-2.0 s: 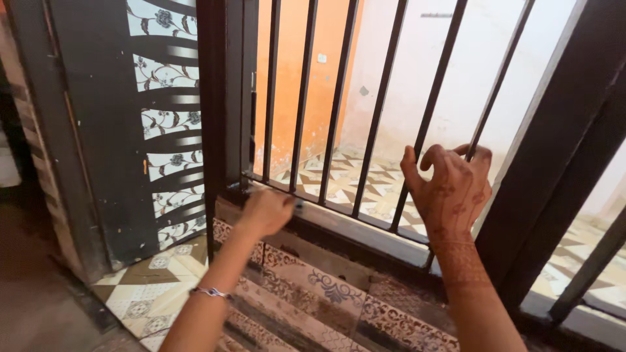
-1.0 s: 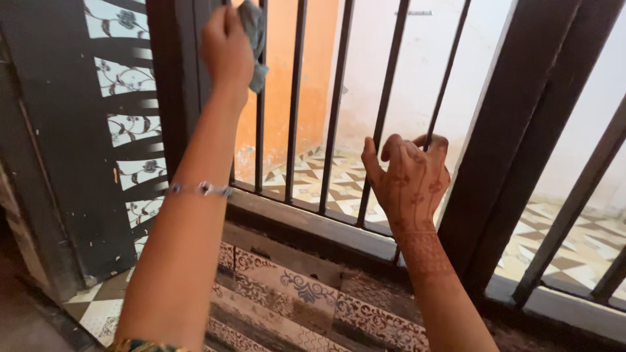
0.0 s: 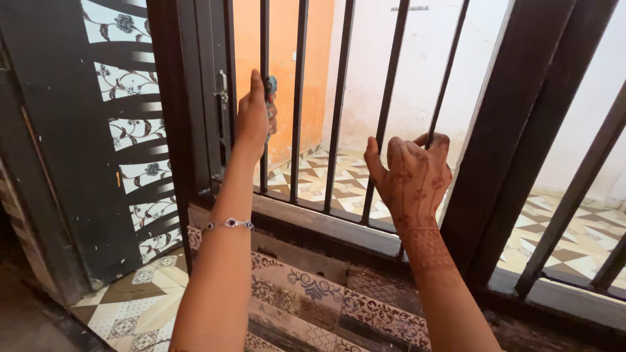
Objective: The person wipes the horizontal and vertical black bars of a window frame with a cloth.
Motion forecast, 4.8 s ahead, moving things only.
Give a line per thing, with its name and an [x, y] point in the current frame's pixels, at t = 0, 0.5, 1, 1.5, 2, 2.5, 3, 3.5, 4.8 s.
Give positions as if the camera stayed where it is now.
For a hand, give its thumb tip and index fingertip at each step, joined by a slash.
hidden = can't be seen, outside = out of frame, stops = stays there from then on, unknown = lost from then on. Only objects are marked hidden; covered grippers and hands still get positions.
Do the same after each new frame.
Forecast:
blue-grey cloth: [270, 90] [272, 123] [271, 167] [238, 72] [228, 69] [225, 112] [238, 156] [178, 59] [226, 65]
left hand: [253, 73]/[270, 103] [254, 111]/[270, 139] [268, 148]/[274, 155] [217, 31]/[221, 35] [218, 59]/[233, 80] [221, 106]/[237, 126] [236, 159]/[235, 151] [162, 48]/[148, 44] [240, 67]/[225, 67]
right hand: [375, 140]/[395, 164] [377, 142]/[397, 166] [379, 143]/[400, 166] [371, 142]/[393, 167] [370, 144]/[392, 172] [371, 143]/[393, 172] [372, 145]/[395, 171] [370, 144]/[392, 171] [239, 128]/[249, 79]

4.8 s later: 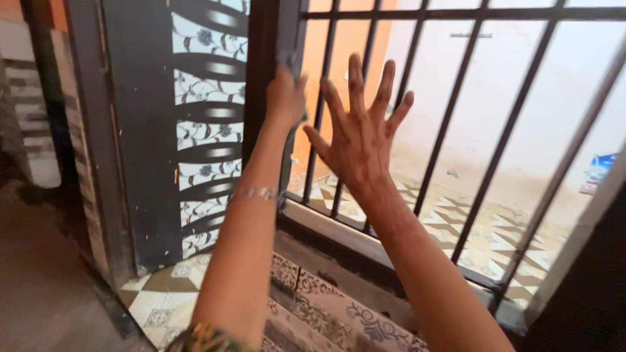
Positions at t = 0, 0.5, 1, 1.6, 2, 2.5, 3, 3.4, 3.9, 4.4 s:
blue-grey cloth: [293, 70] [284, 101] [271, 185] [241, 105] [235, 157] [262, 210] [402, 287] outside [535, 87] [519, 124]
left hand: [306, 73]/[291, 72] [294, 102]/[292, 104] [263, 187]/[262, 176] [214, 73]/[219, 63] [236, 157]/[232, 152] [277, 216]/[278, 197] [443, 287]/[437, 264] outside/[513, 314] outside [519, 346]/[492, 284]
right hand: [306, 133]/[325, 86] [302, 139]/[320, 90] [297, 143]/[314, 107] [295, 142]/[310, 124] [297, 146]/[311, 134] [309, 220]/[297, 192] [439, 342]/[449, 283] outside/[527, 316] [507, 125]/[572, 56] [509, 126]/[548, 114]

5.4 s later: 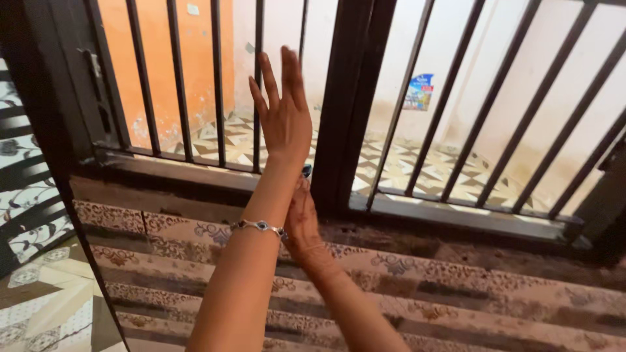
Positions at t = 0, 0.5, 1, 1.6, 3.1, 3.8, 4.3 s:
blue-grey cloth: [307, 172] [359, 6] [349, 50] [343, 139] [405, 30] [392, 103] [379, 148]
left hand: [282, 105]/[292, 55] [289, 111]/[304, 59] [308, 100]/[295, 69] [289, 111]/[297, 66] [358, 116]/[349, 76] [365, 114]/[353, 75] [361, 117]/[354, 74]
right hand: [293, 187]/[284, 178] [379, 21]/outside [309, 100]/[336, 59] [312, 177]/[329, 144] [399, 34]/[402, 42] [386, 101]/[388, 101] [372, 145]/[376, 149]

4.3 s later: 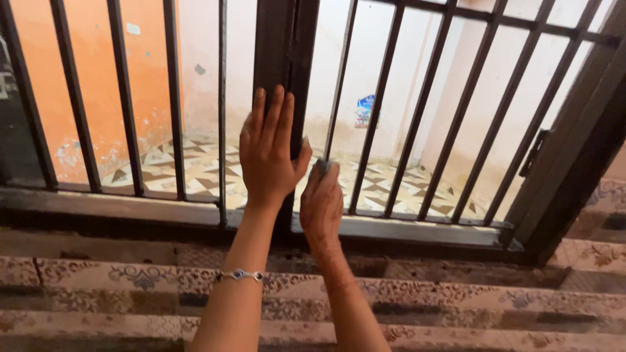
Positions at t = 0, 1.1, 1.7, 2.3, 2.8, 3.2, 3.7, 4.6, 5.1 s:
blue-grey cloth: [323, 168] [299, 224] [366, 72] [360, 112] [355, 137] [340, 200] [325, 224] [384, 220] [329, 220]
left hand: [301, 138]/[289, 96] [303, 140]/[291, 99] [301, 140]/[290, 104] [305, 140]/[291, 104] [334, 135]/[288, 99] [328, 139]/[295, 102] [329, 142]/[297, 105] stops
right hand: [315, 165]/[319, 169] [300, 239]/[300, 226] [379, 55]/[382, 59] [375, 96]/[366, 104] [361, 131]/[353, 137] [344, 194]/[357, 186] [313, 247]/[324, 222] [372, 229]/[378, 222] [312, 237]/[323, 220]

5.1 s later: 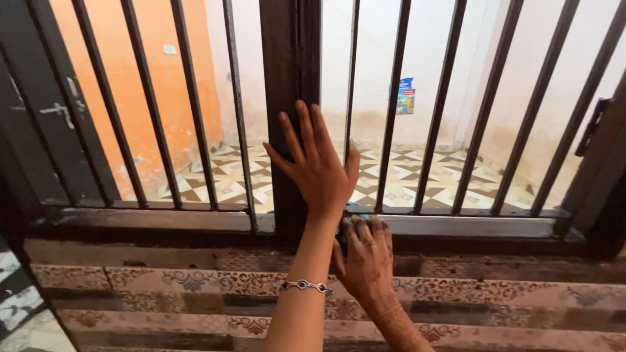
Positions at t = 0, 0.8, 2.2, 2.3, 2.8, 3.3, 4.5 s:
blue-grey cloth: [354, 219] [418, 135] [373, 170] [372, 168] [371, 176] [400, 193] [417, 140]
right hand: [337, 238]/[348, 219] [428, 145]/[440, 121] [392, 155]/[381, 168] [388, 153]/[379, 168] [383, 164]/[375, 177] [396, 189]/[399, 181] [432, 126]/[426, 137]

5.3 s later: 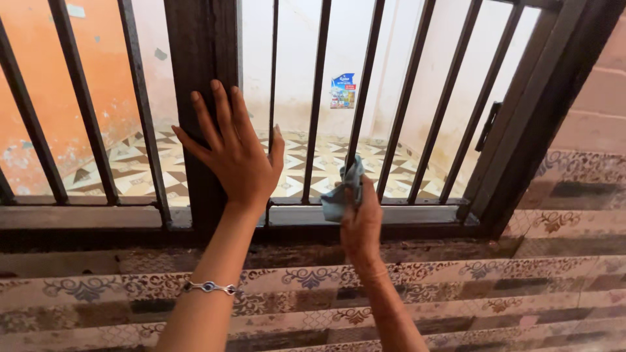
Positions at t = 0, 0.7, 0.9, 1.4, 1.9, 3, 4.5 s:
blue-grey cloth: [343, 192] [399, 61] [399, 79] [385, 155] [403, 193] [433, 121] [532, 81]
left hand: [274, 123]/[233, 89] [374, 138]/[375, 96] [360, 140]/[372, 99] [365, 136]/[374, 101] stops
right hand: [351, 191]/[351, 176] [409, 45]/[407, 47] [415, 61]/[403, 74] [390, 149]/[391, 155] [415, 211]/[404, 197] [444, 109]/[435, 118] [532, 88]/[560, 65]

